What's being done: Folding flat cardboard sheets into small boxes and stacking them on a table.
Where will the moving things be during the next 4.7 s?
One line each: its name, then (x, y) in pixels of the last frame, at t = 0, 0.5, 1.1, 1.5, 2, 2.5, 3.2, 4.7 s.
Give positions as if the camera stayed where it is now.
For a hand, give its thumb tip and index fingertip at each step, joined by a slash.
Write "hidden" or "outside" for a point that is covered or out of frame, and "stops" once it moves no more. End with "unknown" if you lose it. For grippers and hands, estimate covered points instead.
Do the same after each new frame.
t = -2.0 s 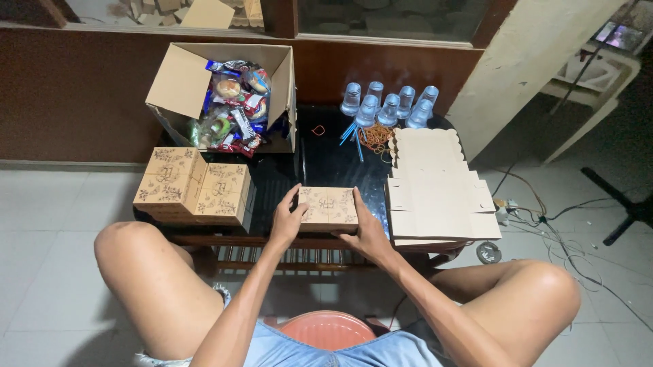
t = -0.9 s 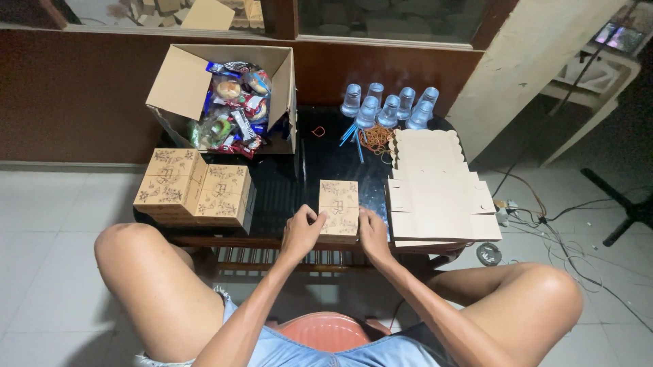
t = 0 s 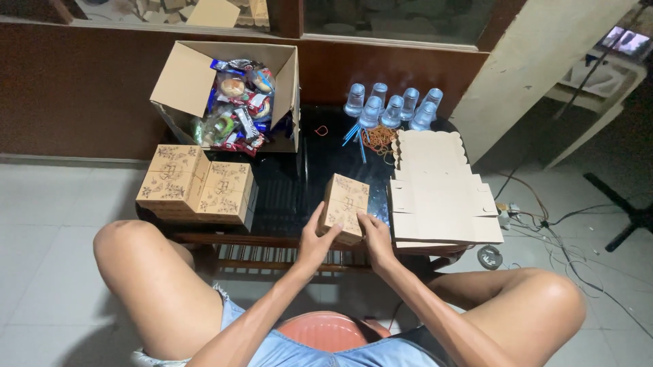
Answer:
floral-printed brown cardboard box: (345, 207) (313, 195) (336, 219) (331, 212) (226, 154) (144, 164) (153, 161) (154, 162)
left hand: (345, 223)/(327, 201) (299, 206)/(295, 197) (308, 212)/(311, 204) (317, 223)/(306, 206) (220, 175)/(182, 163) (142, 168)/(101, 197) (147, 166)/(116, 184) (239, 224)/(224, 193)
right hand: (352, 209)/(355, 211) (350, 212)/(348, 209) (351, 204)/(352, 205) (356, 203)/(350, 191) (374, 200)/(359, 199) (367, 203)/(360, 202) (364, 204)/(359, 203) (363, 207)/(360, 206)

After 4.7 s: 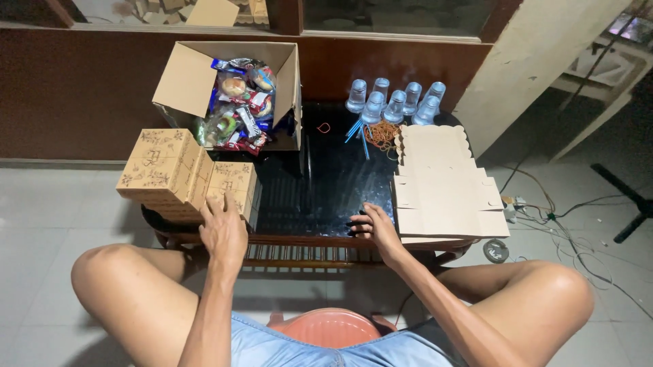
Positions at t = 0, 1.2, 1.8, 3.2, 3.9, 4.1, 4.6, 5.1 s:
floral-printed brown cardboard box: (232, 188) (255, 189) (249, 184) (238, 183) stops
left hand: (242, 225)/(227, 195) (291, 226)/(272, 196) (282, 200)/(284, 183) (335, 243)/(327, 210) (332, 249)/(327, 212) (333, 248)/(327, 212) unknown
right hand: (366, 205)/(363, 204) (360, 209)/(361, 206) (358, 211)/(359, 205) (385, 230)/(385, 197) (426, 240)/(424, 212) (434, 223)/(426, 217) (437, 208)/(431, 207) (441, 221)/(437, 210)

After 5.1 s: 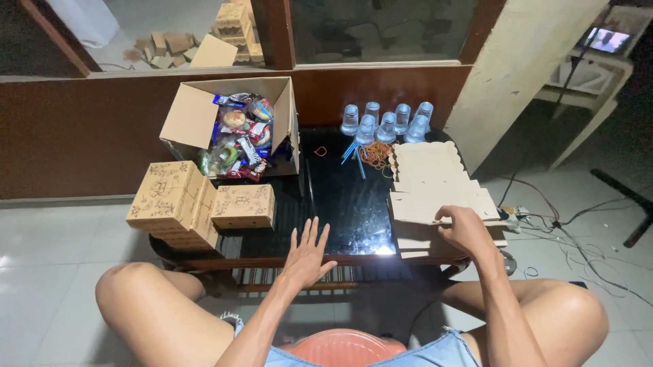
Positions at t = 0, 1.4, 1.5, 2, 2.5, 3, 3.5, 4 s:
flat die-cut cardboard sheet: (438, 190) (437, 189) (438, 188) (435, 176) (448, 180) (439, 191) (463, 178) (431, 175)
right hand: (440, 230)/(435, 219) (492, 214)/(484, 203) (496, 209)/(486, 198) (461, 209)/(449, 193) (504, 210)/(489, 188) (486, 226)/(472, 218) (506, 207)/(509, 209) (462, 201)/(471, 204)

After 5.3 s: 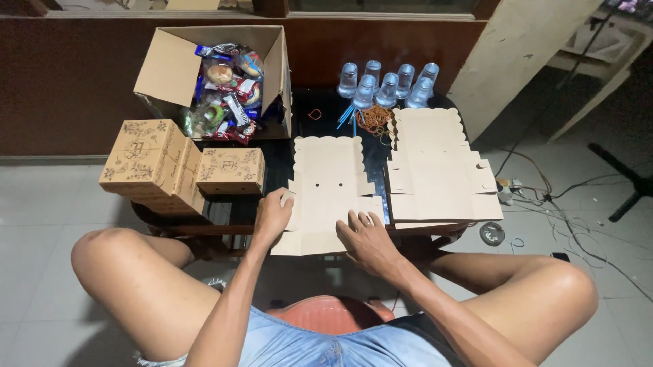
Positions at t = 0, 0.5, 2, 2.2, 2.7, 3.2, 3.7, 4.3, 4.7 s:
flat die-cut cardboard sheet: (329, 196) (330, 187) (329, 177) (328, 177) (328, 177) stops
left hand: (291, 198)/(293, 193) (290, 195)/(291, 191) (329, 215)/(314, 189) (327, 214)/(308, 187) (325, 229)/(323, 209) (305, 206)/(307, 189) (328, 216)/(338, 196) (337, 239)/(336, 204) (337, 235)/(335, 206)
right hand: (349, 253)/(339, 222) (344, 246)/(335, 210) (337, 239)/(333, 194) (343, 237)/(338, 195) (343, 226)/(343, 206) (368, 197)/(364, 194) (370, 194)/(374, 182) (330, 234)/(336, 196) (322, 252)/(329, 202)

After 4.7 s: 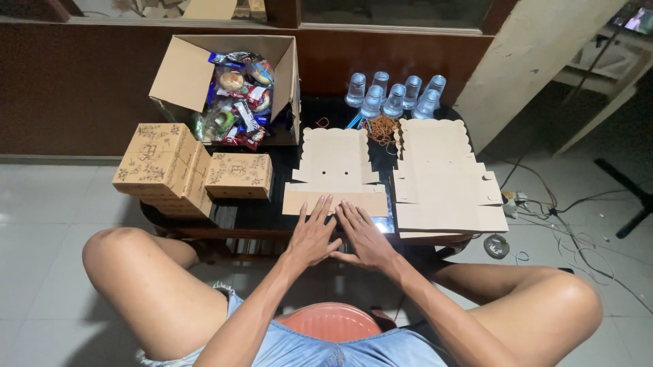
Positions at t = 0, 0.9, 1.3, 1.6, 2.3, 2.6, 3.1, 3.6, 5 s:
left hand: (342, 241)/(340, 213) (350, 235)/(342, 207) (350, 237)/(341, 207) (333, 224)/(312, 194) (357, 243)/(340, 208) (332, 223)/(310, 193) (363, 251)/(351, 210) (343, 231)/(328, 197) (324, 216)/(302, 190)
right hand: (326, 258)/(334, 208) (340, 239)/(354, 197) stops

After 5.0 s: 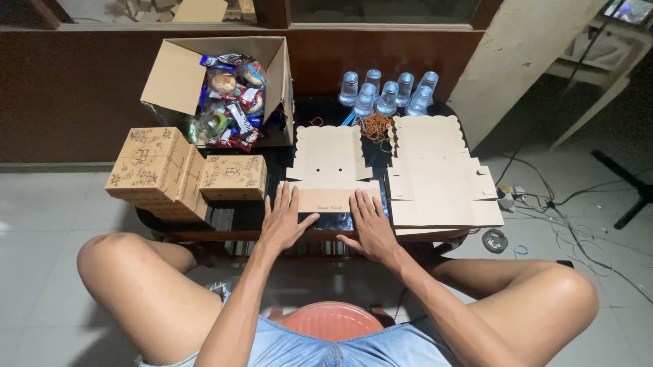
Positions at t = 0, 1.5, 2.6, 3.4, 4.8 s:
left hand: (319, 215)/(296, 189) (326, 221)/(304, 190) (344, 234)/(329, 200) (322, 217)/(306, 187) (308, 238)/(322, 218)
right hand: (335, 238)/(349, 197) (336, 238)/(350, 197) (335, 239)/(350, 197) (334, 239)/(349, 196) (350, 245)/(347, 234)

